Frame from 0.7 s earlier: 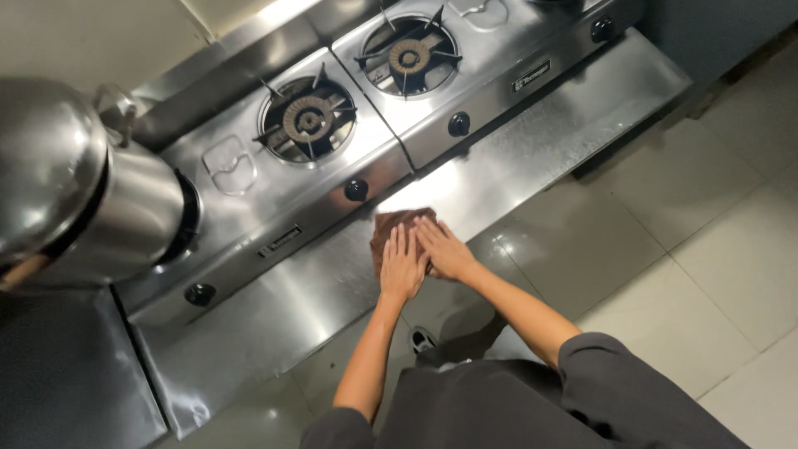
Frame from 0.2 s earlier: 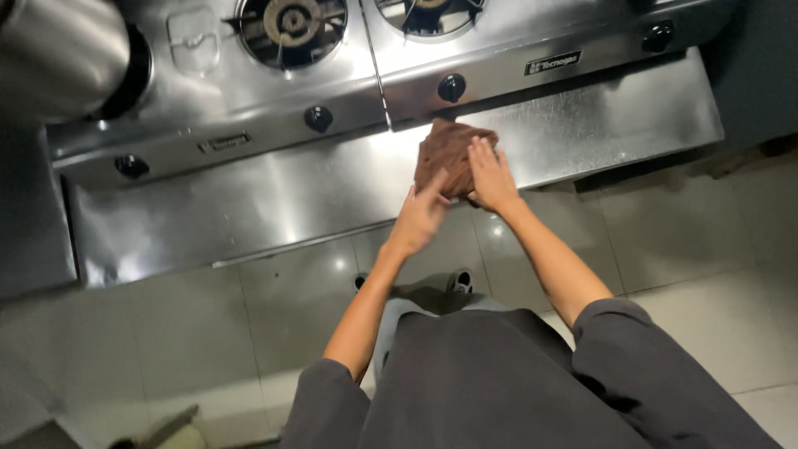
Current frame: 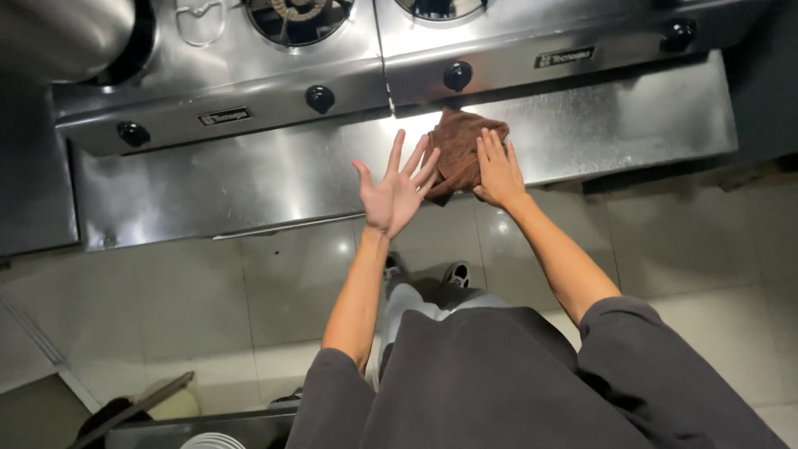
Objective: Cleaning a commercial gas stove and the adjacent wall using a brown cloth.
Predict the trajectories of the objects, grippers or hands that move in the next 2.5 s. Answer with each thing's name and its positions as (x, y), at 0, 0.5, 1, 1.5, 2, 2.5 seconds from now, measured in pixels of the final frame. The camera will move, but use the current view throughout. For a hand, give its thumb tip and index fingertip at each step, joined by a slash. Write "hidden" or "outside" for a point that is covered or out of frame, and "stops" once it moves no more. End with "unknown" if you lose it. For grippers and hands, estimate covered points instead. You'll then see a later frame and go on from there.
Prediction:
brown cloth: (464, 153) (471, 151) (530, 144) (686, 135) (692, 131) outside
left hand: (349, 159)/(403, 128) (486, 192)/(475, 148) (516, 173)/(538, 137) (652, 157)/(691, 129) (677, 160)/(703, 131) (786, 102)/outside
right hand: (476, 187)/(479, 135) (480, 184)/(487, 136) (543, 184)/(554, 132) (687, 171)/(721, 123) (700, 173)/(728, 134) outside

